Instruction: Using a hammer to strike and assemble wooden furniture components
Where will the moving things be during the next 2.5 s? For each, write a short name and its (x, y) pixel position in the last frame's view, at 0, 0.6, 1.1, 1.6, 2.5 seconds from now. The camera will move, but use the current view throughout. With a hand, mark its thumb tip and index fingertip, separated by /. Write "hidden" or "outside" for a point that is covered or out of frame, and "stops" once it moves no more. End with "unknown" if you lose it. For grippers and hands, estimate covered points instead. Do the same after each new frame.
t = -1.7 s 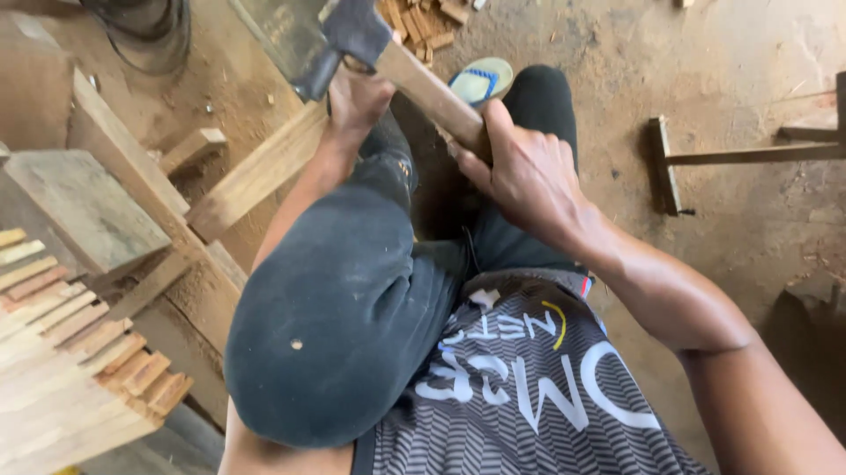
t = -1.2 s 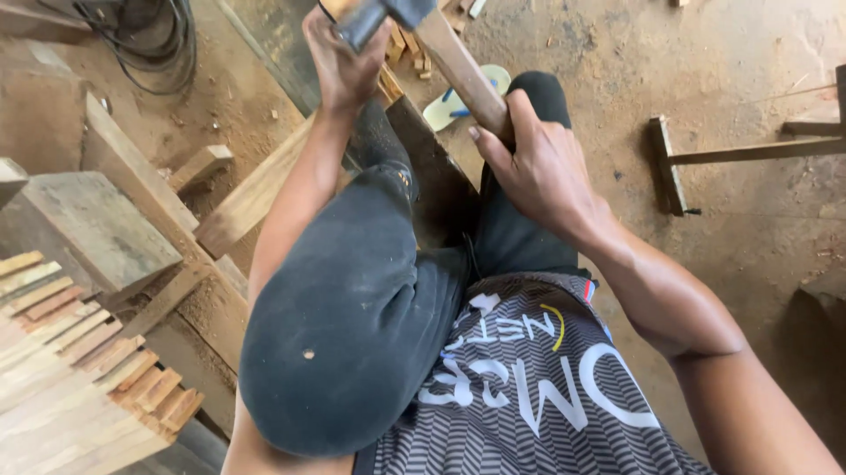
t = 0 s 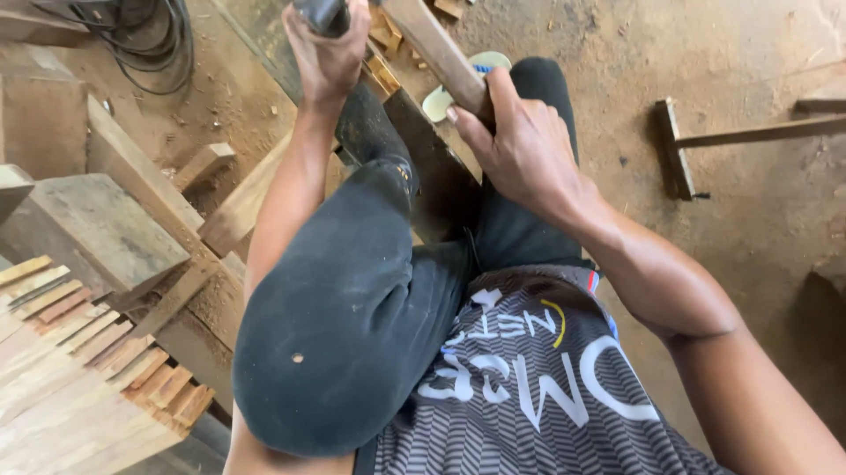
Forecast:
claw hammer with wooden handle: (434, 46) (444, 57) (426, 32) (413, 39) (442, 50)
chisel with black-wrapped handle: (324, 20) (345, 41) (355, 40) (357, 62) (387, 79)
left hand: (353, 16)/(328, 7) (374, 14)/(366, 47) (369, 15)/(368, 19) (318, 83)/(308, 38) (293, 174)/(272, 148)
right hand: (450, 117)/(490, 109) (459, 117)/(500, 113) (418, 113)/(457, 92) (400, 83)/(415, 83) (416, 99)/(437, 105)

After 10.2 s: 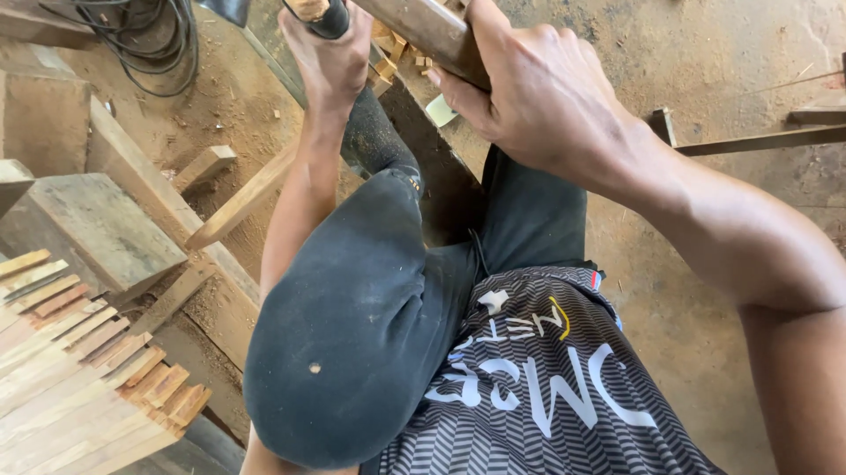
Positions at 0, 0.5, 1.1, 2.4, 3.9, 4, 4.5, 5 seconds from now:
claw hammer with wooden handle: (416, 24) (399, 25) (397, 38) (510, 42) (509, 53) (525, 63) (559, 100) (537, 105)
chisel with black-wrapped handle: (324, 18) (320, 25) (332, 32) (466, 37) (315, 23) (319, 9) (365, 12) (368, 34)
light wooden plank with notched end: (271, 177) (271, 177) (271, 177) (230, 73) (271, 165) stops
left hand: (351, 13)/(319, 9) (354, 22)/(334, 18) outside (263, 100)/(191, 70) outside outside outside/(389, 30) (401, 18)/(390, 51)
right hand: (436, 76)/(486, 47) (433, 89)/(483, 69) (368, 76)/(378, 51) (482, 96)/(501, 99) (487, 98)/(498, 95) (502, 109)/(520, 107) (544, 160)/(566, 175) (526, 164)/(555, 174)

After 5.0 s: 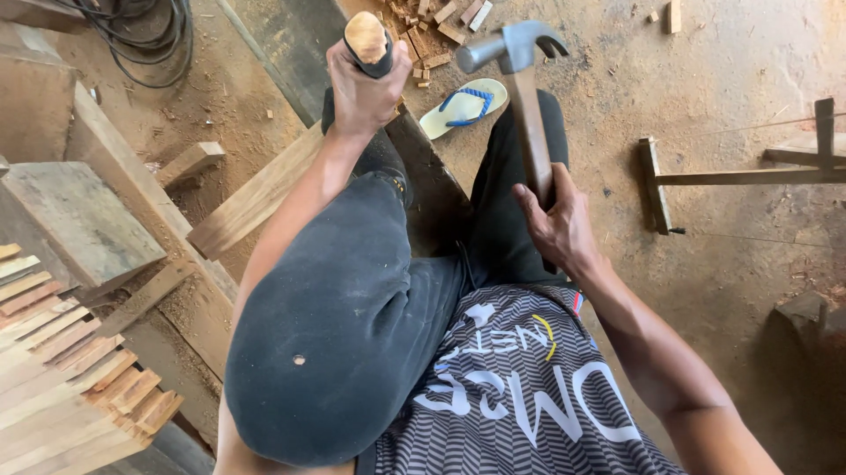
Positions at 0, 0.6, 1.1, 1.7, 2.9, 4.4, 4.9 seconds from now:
claw hammer with wooden handle: (531, 132) (445, 109) (463, 100) (454, 105) (480, 82) (414, 59) (467, 62)
chisel with black-wrapped handle: (371, 53) (374, 73) (367, 44) (381, 70) (370, 27) (367, 64) (435, 73)
left hand: (405, 40)/(392, 71) (390, 75)/(391, 96) (397, 53)/(393, 55) (396, 62)/(401, 73) (401, 29)/(387, 47) (368, 67)/(368, 21) (274, 201)/(270, 163)
right hand: (518, 188)/(545, 200) (474, 182)/(510, 176) (485, 179)/(519, 176) (479, 174)/(517, 169) (463, 154)/(496, 159) (404, 120)/(418, 105) (455, 125)/(471, 126)

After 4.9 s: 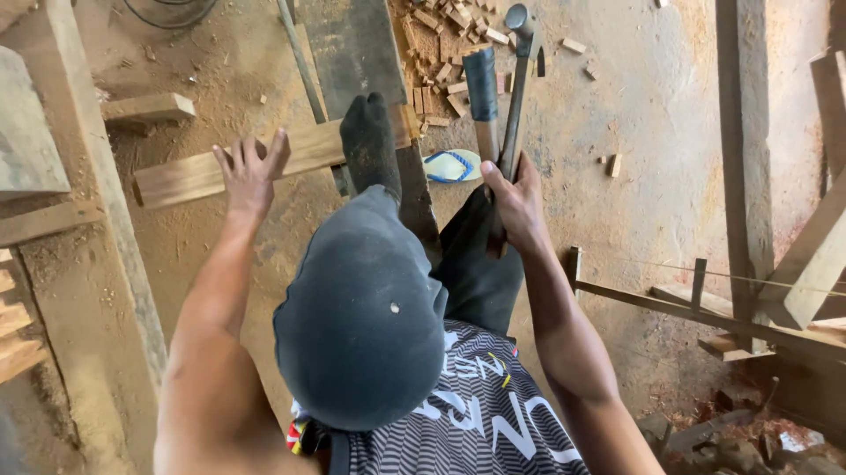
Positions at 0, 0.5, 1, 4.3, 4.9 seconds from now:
claw hammer with wooden handle: (513, 119) (513, 129) (489, 109) (486, 141) (480, 136)
chisel with black-wrapped handle: (485, 116) (481, 124) (454, 105) (405, 80) (396, 82)
left hand: (261, 172)/(279, 135) (256, 183)/(279, 161) (468, 97)/(457, 123) (425, 83)/(417, 103) (419, 82)/(429, 85)
right hand: (486, 162)/(494, 168) (485, 174)/(497, 180) (463, 161)/(472, 161) (489, 209)/(527, 207) (493, 202)/(529, 201)

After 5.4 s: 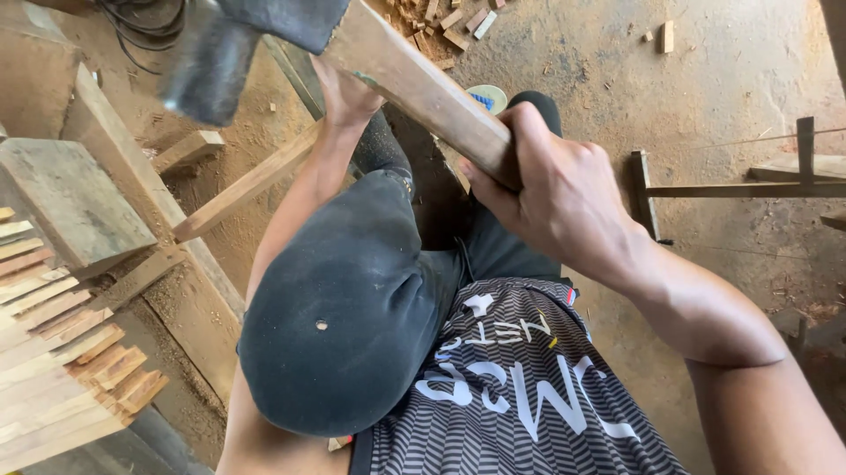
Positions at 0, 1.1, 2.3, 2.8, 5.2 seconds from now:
claw hammer with wooden handle: (416, 86) (433, 76) (421, 75) (419, 84) (615, 87)
left hand: (406, 51)/(376, 39) (376, 57)/(364, 82) (375, 39)/(367, 43) (379, 39)/(371, 42) unknown
right hand: (468, 167)/(509, 140) (478, 163)/(526, 142) (474, 149)/(514, 130) (474, 156)/(513, 137) (585, 137)/(602, 161)

